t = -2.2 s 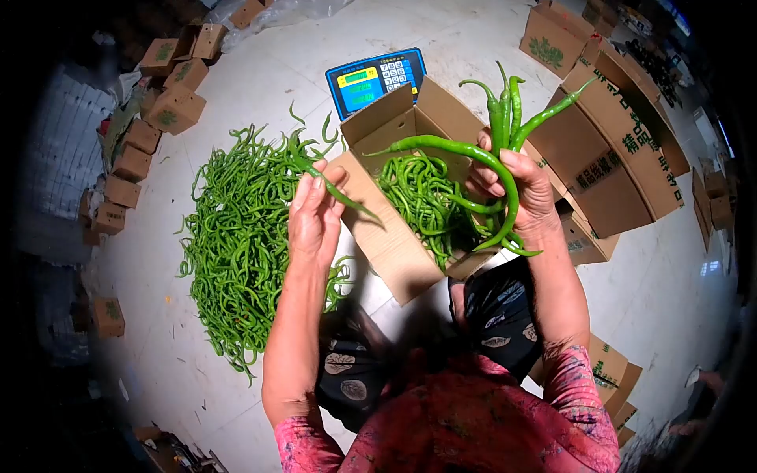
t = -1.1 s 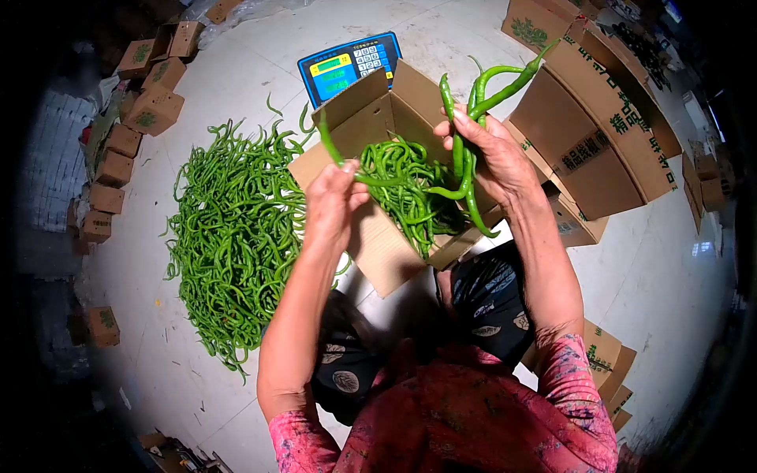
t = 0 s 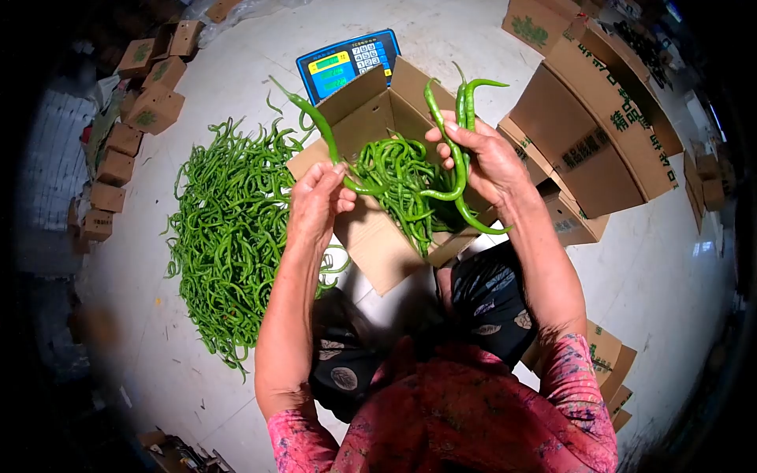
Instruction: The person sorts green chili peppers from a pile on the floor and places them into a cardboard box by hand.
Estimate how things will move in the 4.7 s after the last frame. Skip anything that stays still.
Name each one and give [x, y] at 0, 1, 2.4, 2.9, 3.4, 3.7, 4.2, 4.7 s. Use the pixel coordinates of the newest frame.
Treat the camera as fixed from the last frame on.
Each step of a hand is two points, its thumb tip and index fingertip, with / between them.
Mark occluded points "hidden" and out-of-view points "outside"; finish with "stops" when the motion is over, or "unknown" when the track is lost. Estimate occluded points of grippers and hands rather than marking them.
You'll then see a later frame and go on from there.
bunch of green chili peppers: [461, 148] [441, 155] [466, 114] [375, 160] hidden hidden hidden hidden
green chili pepper: [455, 154] [356, 143] hidden hidden hidden hidden hidden hidden
left hand: [341, 167]/[346, 167] [370, 181]/[368, 182] [404, 161]/[402, 155] [371, 152]/[384, 150] [357, 143]/[345, 132] [297, 154]/[303, 141] [228, 321]/[232, 317] [309, 342]/[301, 343]
right hand: [449, 125]/[435, 117] [426, 136]/[412, 128] [448, 130]/[434, 124] [408, 183]/[407, 164] [455, 120]/[441, 115] [440, 131]/[426, 125] [403, 164]/[391, 158] [380, 183]/[373, 181]

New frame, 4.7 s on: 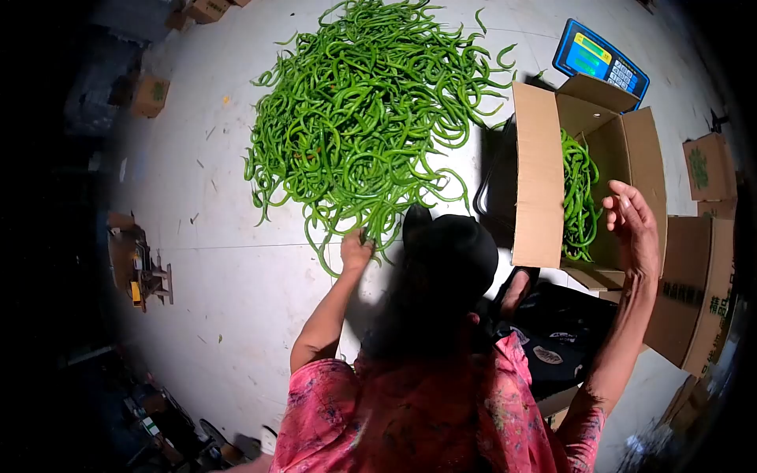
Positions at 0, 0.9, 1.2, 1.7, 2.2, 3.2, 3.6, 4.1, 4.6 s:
bunch of green chili peppers: hidden [376, 218] [359, 219] [305, 187] [313, 94] [646, 192] [642, 182] [690, 215] [690, 226]
long green chili pepper: hidden hidden hidden hidden [322, 169] [620, 234] [610, 204] [601, 180] [591, 215]
left hand: [370, 241]/[361, 235] [383, 221]/[375, 208] [366, 219]/[361, 209] [309, 183]/[307, 181] [297, 74]/[310, 79] [649, 174]/[636, 189] [623, 147]/[616, 155] [613, 112]/[605, 113] [624, 171]/[604, 150]
right hand: [622, 195]/[612, 184] [593, 190]/[584, 184] [596, 194]/[584, 187] [599, 198]/[587, 190] [592, 195]/[579, 186] [631, 200]/[610, 182] [630, 190]/[613, 181] [687, 205]/[677, 192] [692, 216]/[682, 197]

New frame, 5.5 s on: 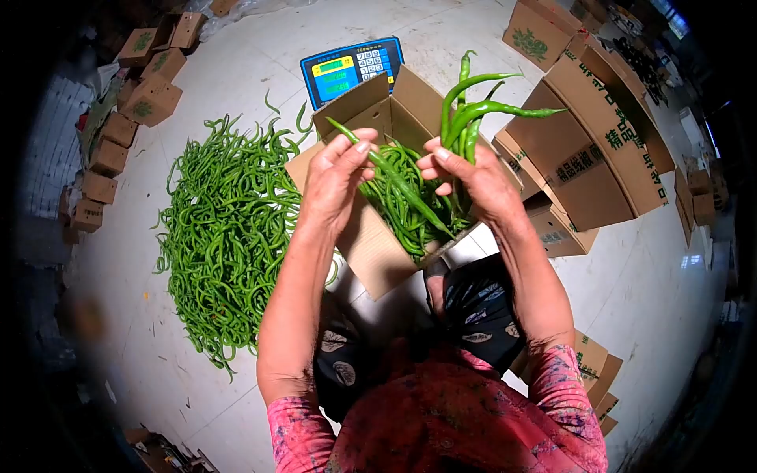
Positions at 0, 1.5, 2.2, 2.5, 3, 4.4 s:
bunch of green chili peppers: [462, 130] [466, 140] [416, 161] [418, 162] [464, 156] [452, 149]
green chili pepper: [450, 101] [348, 154] hidden hidden hidden hidden
green chili pepper: [475, 109] [478, 117] [422, 138] [394, 125] [357, 131] hidden
left hand: [367, 143]/[372, 133] [348, 143]/[346, 151] [405, 164]/[399, 152] [379, 155]/[378, 147] [359, 153]/[354, 152] [409, 130]/[413, 131]
right hand: [437, 149]/[429, 147] [442, 145]/[434, 145] [408, 188]/[404, 184] [411, 180]/[405, 175] [451, 143]/[437, 141] [436, 157]/[422, 160]

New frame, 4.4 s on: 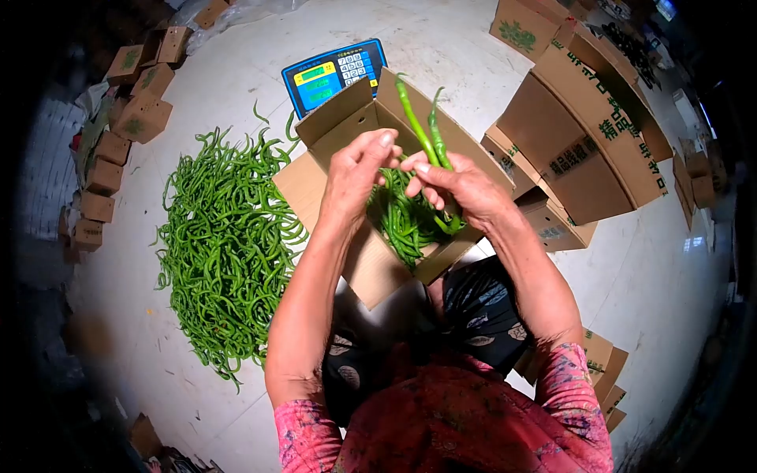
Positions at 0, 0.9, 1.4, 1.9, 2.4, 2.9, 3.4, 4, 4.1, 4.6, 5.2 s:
bunch of green chili peppers: [435, 154] [448, 177] [373, 168] hidden hidden hidden hidden hidden hidden hidden hidden
bunch of green chili peppers: hidden hidden hidden hidden hidden hidden [247, 331] [262, 322] [271, 317] [261, 296] [259, 294]
left hand: [388, 138]/[394, 137] [395, 181]/[386, 166] [382, 213]/[377, 199] [197, 334]/[200, 324] [299, 370]/[297, 369] [256, 327]/[243, 328] [255, 335]/[253, 335] [268, 326]/[266, 323] [279, 320]/[277, 318] [275, 296]/[249, 297] [268, 305]/[256, 303]
right hand: [418, 164]/[405, 167] [437, 135]/[412, 139] [418, 135]/[395, 138] [323, 254]/[316, 254] unknown

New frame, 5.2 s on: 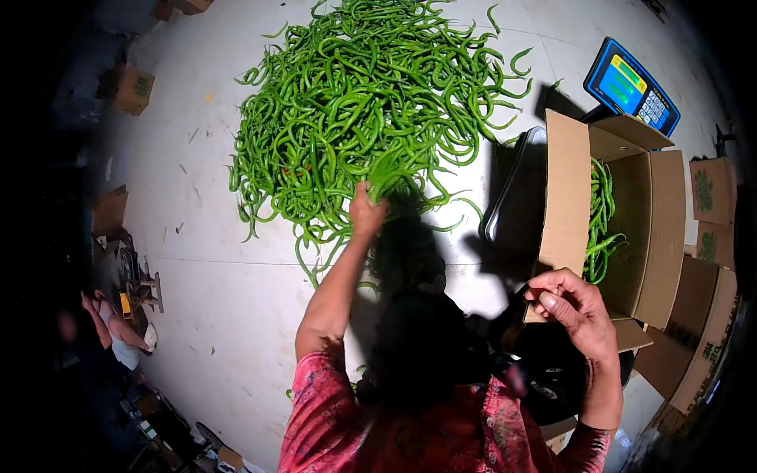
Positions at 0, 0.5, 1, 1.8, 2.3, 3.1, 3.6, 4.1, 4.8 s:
bunch of green chili peppers: [382, 180] [325, 191] [296, 194] [600, 302] [593, 279] [579, 272] [573, 250] [576, 261] [579, 271]
pair of green chili peppers: hidden hidden hidden hidden [659, 291] [647, 304] [649, 296] [652, 267] hidden
wavy green chili pepper: hidden hidden hidden [670, 271] [662, 267] [653, 254] [620, 232] [633, 244] [649, 269]
left hand: [383, 200]/[369, 186] [325, 212]/[310, 195] [291, 224]/[302, 209] [582, 343]/[582, 303] [583, 326]/[587, 279] [573, 319]/[581, 281] [571, 295]/[577, 265] [567, 306]/[578, 277] [581, 305]/[583, 284]
right hand: [544, 296]/[535, 285] [545, 305]/[537, 293] [556, 314]/[545, 302] [660, 309]/[652, 262] [681, 274]/[656, 239] [663, 271]/[648, 260] [666, 273]/[656, 271] [669, 237]/[655, 214] [671, 260]/[656, 247]

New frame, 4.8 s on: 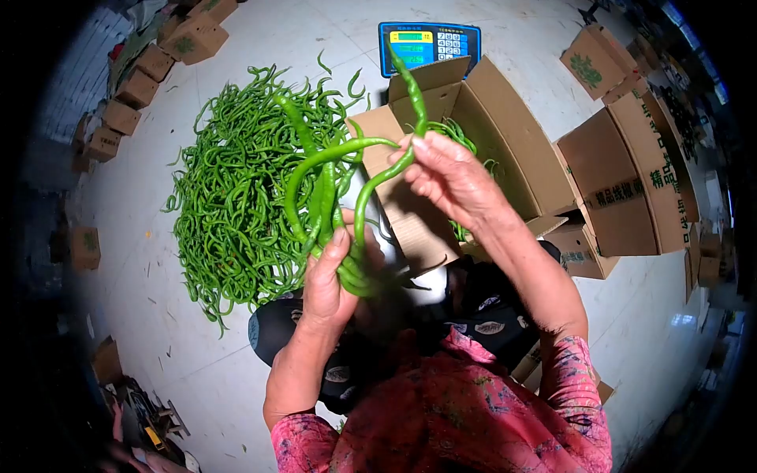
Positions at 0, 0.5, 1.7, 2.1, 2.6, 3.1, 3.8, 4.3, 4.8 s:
bunch of green chili peppers: [325, 207] [338, 204] [375, 211] [372, 198] [276, 196] [297, 204] [384, 208] [342, 215] [348, 208]
wavy green chili pepper: [402, 163] [460, 154] hidden hidden hidden hidden hidden hidden hidden
small bunch of green chili peppers: hidden hidden [402, 204] [409, 196] [446, 175] [469, 132] hidden hidden hidden
hooked green chili pepper: hidden hidden hidden [367, 165] [261, 157] [295, 159] [429, 157] [480, 142] [463, 169]
left hand: [340, 225]/[354, 213] [353, 230]/[364, 212] [378, 232]/[361, 202] [382, 227]/[372, 209] [285, 218]/[301, 201] [290, 217]/[319, 197] [363, 210]/[400, 210] [335, 213]/[368, 203] [337, 212]/[376, 190]
right hand: [420, 140]/[402, 145] [465, 135]/[467, 131] [388, 218]/[381, 212] [388, 209]/[378, 201] [449, 149]/[425, 159] [480, 130]/[498, 104] [408, 175]/[396, 172] [471, 148]/[487, 150] [405, 274]/[393, 271]

